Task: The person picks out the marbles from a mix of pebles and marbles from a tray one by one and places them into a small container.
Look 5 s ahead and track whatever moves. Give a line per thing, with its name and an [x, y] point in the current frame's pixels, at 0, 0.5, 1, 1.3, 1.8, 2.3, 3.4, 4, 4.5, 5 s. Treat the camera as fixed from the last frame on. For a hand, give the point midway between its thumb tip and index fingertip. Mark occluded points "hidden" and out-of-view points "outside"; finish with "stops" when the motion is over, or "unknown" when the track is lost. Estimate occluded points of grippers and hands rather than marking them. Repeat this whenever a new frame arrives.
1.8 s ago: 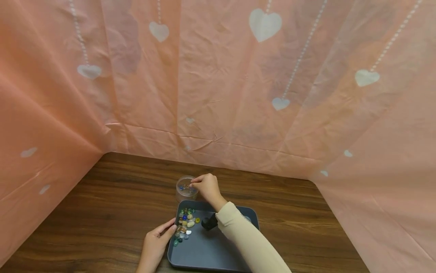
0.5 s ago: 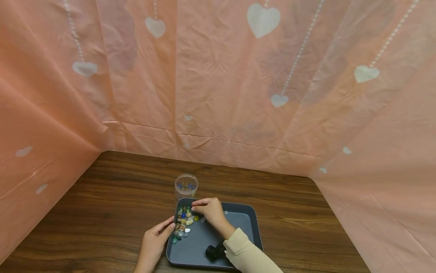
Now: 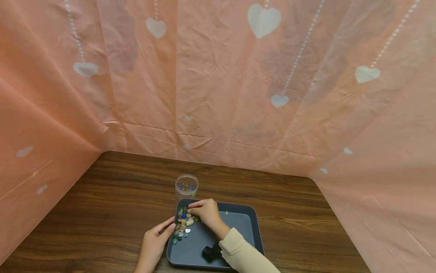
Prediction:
yellow-green glass marble: [187, 210] [186, 211] [184, 212] [187, 210] [193, 200] [190, 185] [186, 188] hidden hidden hidden
right hand: [192, 209] [189, 211] [189, 212] [191, 207] [200, 197] [197, 183] [193, 184] [201, 200] [199, 207] [194, 209]

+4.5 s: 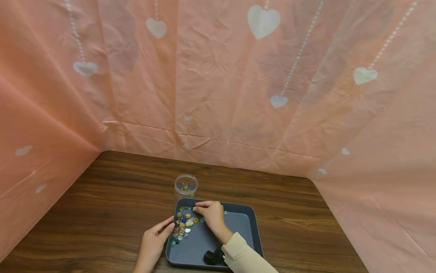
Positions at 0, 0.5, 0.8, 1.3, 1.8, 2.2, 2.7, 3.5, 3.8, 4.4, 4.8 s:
clear teal glass marble: [191, 209] [189, 209] [188, 209] [189, 209] [193, 199] [198, 190] [192, 183] [187, 184] hidden hidden hidden
right hand: [198, 207] [193, 209] [192, 208] [192, 208] [200, 197] [204, 188] [196, 181] [190, 185] [192, 186] [186, 216] [185, 219]

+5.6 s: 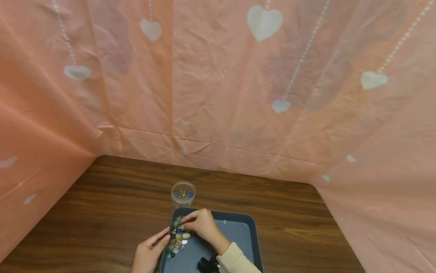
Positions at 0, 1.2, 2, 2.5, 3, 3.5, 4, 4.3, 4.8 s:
amber glass marble: [181, 224] [181, 221] [187, 206] [189, 190] [185, 192] hidden hidden hidden hidden
right hand: [184, 226] [184, 221] [193, 204] [192, 189] [188, 191] [189, 193] [189, 212] [185, 218] [181, 221]

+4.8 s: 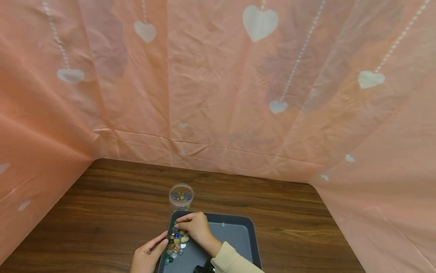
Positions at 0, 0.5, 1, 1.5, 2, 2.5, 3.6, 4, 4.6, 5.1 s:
green glass marble: [176, 224] [175, 225] [174, 227] [179, 222] [187, 207] [182, 193] [181, 197] hidden hidden hidden
right hand: [180, 224] [179, 225] [178, 228] [185, 220] [192, 204] [186, 193] [188, 198] [188, 210] [184, 219] [180, 221]

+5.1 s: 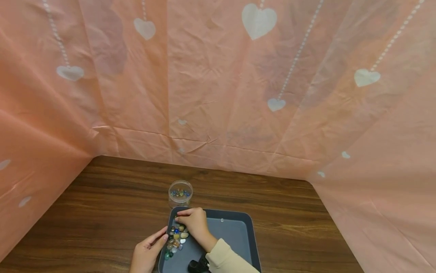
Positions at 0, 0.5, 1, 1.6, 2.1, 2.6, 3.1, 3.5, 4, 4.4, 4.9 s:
olive glass marble: [176, 218] [175, 217] [174, 218] [186, 203] [188, 195] [184, 186] [180, 188] [180, 189] hidden hidden hidden
right hand: [180, 217] [179, 217] [178, 218] [190, 203] [195, 192] [188, 183] [185, 188] [185, 187] [185, 187] [185, 199] [183, 226]

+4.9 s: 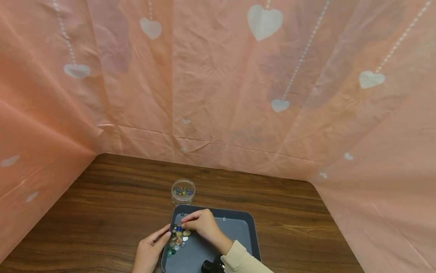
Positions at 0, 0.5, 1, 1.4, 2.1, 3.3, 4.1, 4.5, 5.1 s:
dark blue glass marble: [179, 229] [179, 229] [178, 227] [184, 223] [191, 209] [186, 190] hidden hidden hidden
right hand: [185, 224] [185, 226] [182, 228] [186, 223] [197, 206] [190, 190] [189, 196] [185, 215] [181, 225]

